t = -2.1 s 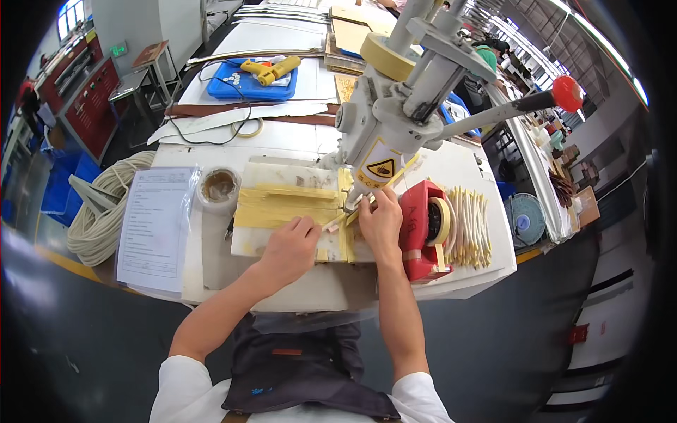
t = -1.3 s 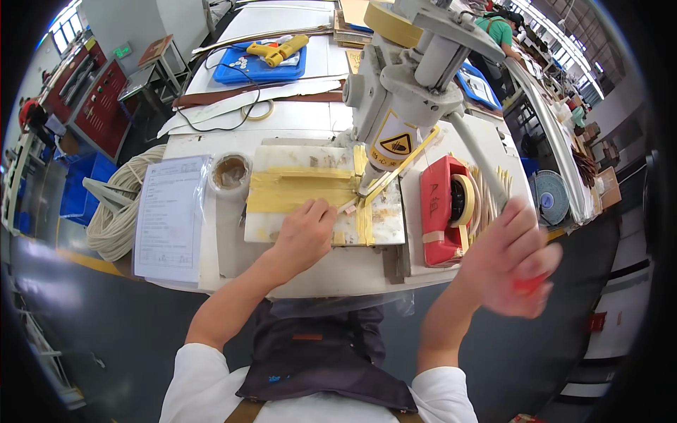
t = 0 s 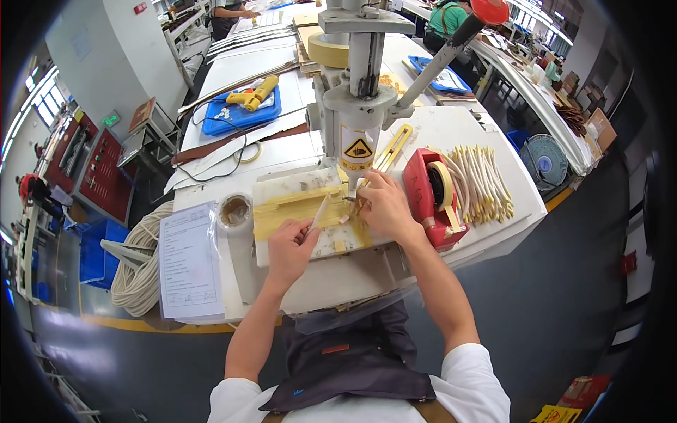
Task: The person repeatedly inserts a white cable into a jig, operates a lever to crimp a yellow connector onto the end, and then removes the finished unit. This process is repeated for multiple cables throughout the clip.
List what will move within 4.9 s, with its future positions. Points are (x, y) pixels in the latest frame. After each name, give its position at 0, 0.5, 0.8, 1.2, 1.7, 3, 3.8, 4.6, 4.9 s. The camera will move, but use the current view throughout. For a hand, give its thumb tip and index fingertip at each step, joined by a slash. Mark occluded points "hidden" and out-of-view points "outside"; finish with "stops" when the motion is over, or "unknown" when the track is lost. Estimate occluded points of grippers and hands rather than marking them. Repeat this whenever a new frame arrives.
long white cord: (313, 226) (311, 227) (313, 224) (308, 248) (289, 283) (271, 270) (337, 298) (365, 303) (366, 306)
short white cord piece with yellow tips: (379, 164) (459, 205) (516, 148) (497, 188) hidden hidden hidden hidden hidden
strip of yellow masking tape: hidden hidden hidden hidden hidden (462, 213) (458, 234) (373, 311) (372, 305)
left hand: (318, 231)/(313, 222) (315, 233)/(311, 222) (315, 233)/(311, 222) (315, 249)/(313, 241) (277, 294)/(273, 284) (262, 276)/(264, 276) (332, 302)/(337, 301) (361, 308)/(364, 301) (361, 311)/(363, 300)
right hand: (368, 205)/(363, 197) (468, 222)/(485, 214) (514, 170)/(519, 166) (482, 193)/(487, 182) (366, 266)/(368, 255) (464, 215)/(465, 209) (470, 240)/(459, 247) (373, 314)/(384, 315) (373, 309)/(384, 312)

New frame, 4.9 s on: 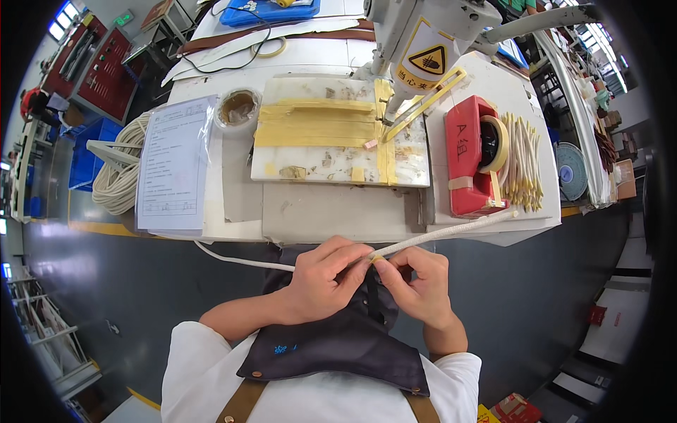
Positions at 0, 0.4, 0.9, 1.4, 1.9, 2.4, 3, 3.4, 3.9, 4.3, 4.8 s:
long white cord: (370, 257) (376, 264) (381, 285) (386, 291) (382, 271) (371, 289) (369, 274) (336, 229) (341, 153) (343, 154) (354, 149)
strip of yellow masking tape: (378, 258) (380, 268) (391, 277) (398, 278) (384, 274) (379, 288) (375, 273) (360, 214) (370, 144) (374, 139) (380, 136)
left hand: (364, 261)/(369, 250) (372, 270)/(372, 260) (387, 294)/(379, 284) (385, 293)/(383, 298) (357, 275)/(371, 259) (369, 288)/(364, 305) (367, 276)/(368, 274) (332, 235)/(333, 217) (334, 162)/(336, 153) (332, 166)/(337, 156) (343, 161)/(351, 148)
right hand: (378, 263)/(389, 269) (381, 271)/(390, 267) (394, 268)/(393, 263) (384, 266)/(409, 210) (385, 283)/(382, 267) (380, 289)/(385, 280) (379, 280)/(373, 268) (414, 179)/(398, 178) (403, 116)/(408, 122) (396, 116)/(413, 108) (398, 116)/(419, 105)

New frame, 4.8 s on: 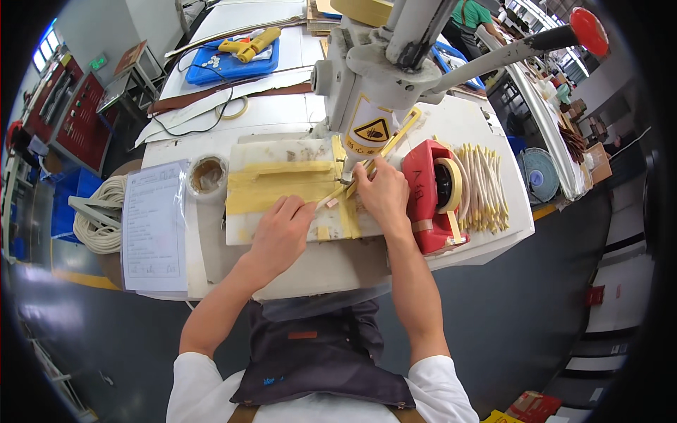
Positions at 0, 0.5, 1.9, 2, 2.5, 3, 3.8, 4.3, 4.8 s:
press lever with red knob: (516, 51) (516, 51) (528, 145) (540, 109) (530, 69) stops
long white cord: (318, 205) (319, 203) (307, 205) (303, 200) (307, 200) (306, 200) (305, 198) (328, 299) (228, 229)
short white cord piece with yellow tips: hidden hidden (411, 162) (411, 162) (411, 162) (394, 154) (490, 199) hidden hidden
left hand: (309, 219)/(315, 207) (312, 214)/(316, 205) (308, 208)/(309, 198) (302, 206)/(302, 193) (306, 206)/(305, 192) (304, 206)/(303, 193) (303, 206)/(301, 195) (322, 301)/(321, 289) (222, 236)/(220, 229)
right hand: (357, 168)/(377, 153) (356, 167)/(375, 152) (595, 215)/(566, 195) (626, 108)/(594, 79) (399, 188)/(396, 162) (359, 187)/(355, 179) (478, 203)/(483, 198) (352, 297)/(353, 288) (326, 223)/(332, 216)

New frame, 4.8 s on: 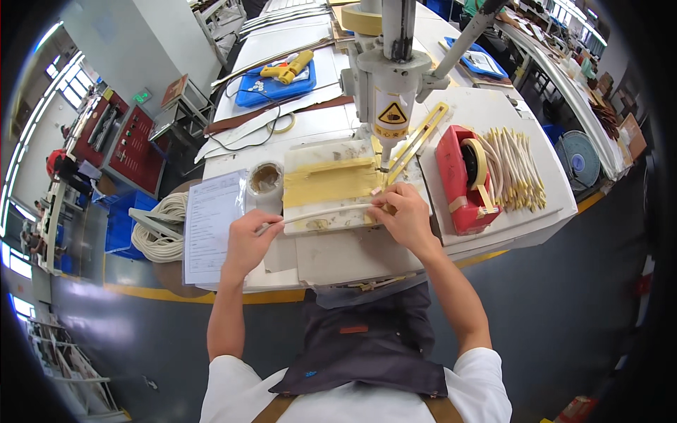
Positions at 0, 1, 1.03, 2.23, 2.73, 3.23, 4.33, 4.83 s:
long white cord: (286, 221) (281, 229) (282, 236) (394, 276) (394, 272) (401, 278) (397, 289) (413, 299)
strip of yellow masking tape: hidden (492, 199) (492, 199) (483, 213) (496, 212) (422, 290) (415, 291) (416, 296)
left hand: (280, 228)/(279, 222) (279, 236)/(280, 233) (281, 242)/(282, 239) (389, 280)/(393, 279) (390, 277)/(396, 276) (395, 283)/(401, 277) (406, 291)/(400, 277) (411, 304)/(409, 304)
right hand: (373, 212)/(378, 206) (459, 200)/(465, 187) (482, 191)/(486, 185) (483, 231)/(481, 236) (501, 226)/(501, 231) (426, 290)/(434, 293) (411, 292)/(419, 287) (417, 287)/(415, 276)

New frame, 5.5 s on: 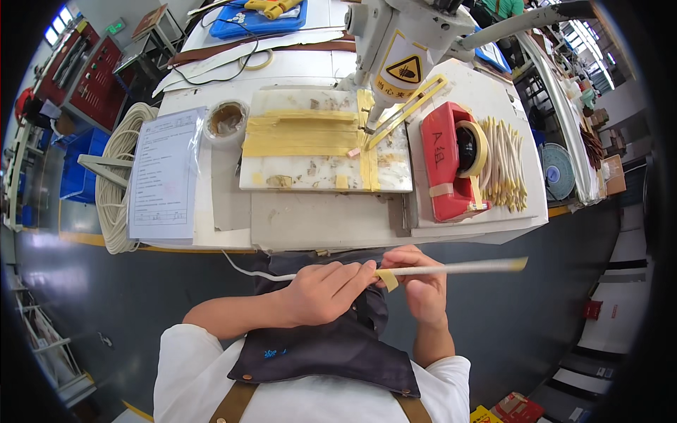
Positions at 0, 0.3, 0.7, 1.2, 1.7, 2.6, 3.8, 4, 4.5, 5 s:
long white cord: (376, 273) (371, 269) (366, 278) (364, 266) (322, 231) (319, 179) (327, 160) (327, 160) (338, 159) (342, 157)
strip of yellow masking tape: (387, 278) (377, 269) (374, 275) (368, 265) (356, 213) (357, 166) (353, 150) (351, 149) (358, 147) (361, 145)
left hand: (366, 280)/(370, 264) (358, 273)/(366, 261) (363, 280)/(362, 292) (361, 274)/(360, 270) (317, 236)/(321, 232) (312, 185)/(310, 182) (323, 166)/(319, 160) (326, 163)/(319, 159) (334, 159)/(332, 158) (339, 158)/(336, 159)
right hand: (392, 283)/(389, 259) (375, 275)/(379, 264) (373, 279)/(376, 260) (369, 265)/(365, 259) (388, 180)/(376, 178) (384, 140)/(405, 124) (380, 127)/(387, 120) stops

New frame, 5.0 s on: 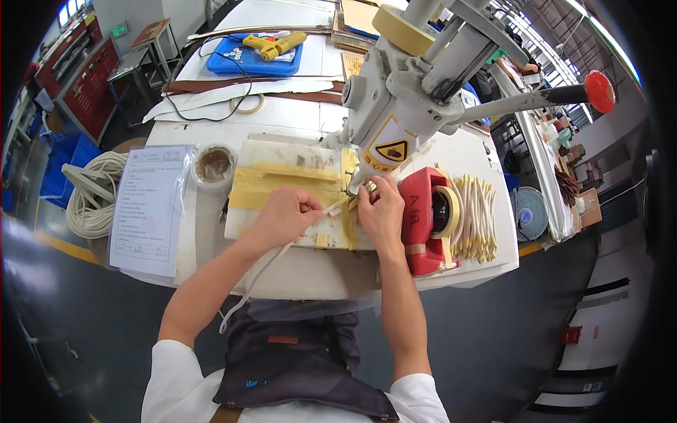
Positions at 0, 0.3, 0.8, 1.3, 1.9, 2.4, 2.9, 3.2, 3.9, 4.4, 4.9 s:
press lever with red knob: (531, 102) (531, 102) (531, 102) (528, 100) (474, 199) (527, 100) stops
long white cord: (323, 213) (322, 213) (319, 214) (319, 215) (310, 225) (303, 206) (301, 207) (300, 207) (294, 213) (296, 242) (293, 309)
short white cord piece with yellow tips: hidden hidden hidden hidden hidden (387, 167) (387, 167) (384, 165) (496, 205) (491, 241) hidden
left hand: (321, 214)/(317, 215) (319, 213)/(317, 214) (323, 212)/(319, 212) (322, 212)/(318, 213) (321, 213)/(317, 215) (310, 196)/(304, 195) (310, 196)/(301, 196) (308, 199)/(300, 198) (301, 198)/(295, 195) (310, 227)/(306, 218) (281, 318)/(286, 314)
right hand: (362, 189)/(369, 178) (361, 190)/(369, 178) (428, 191)/(432, 172) (609, 81)/(586, 76) (512, 306)/(487, 294) (610, 81)/(574, 59) (367, 214)/(364, 194) (360, 202)/(355, 191) (495, 232)/(498, 232) (479, 241)/(488, 235) (338, 304)/(335, 294)

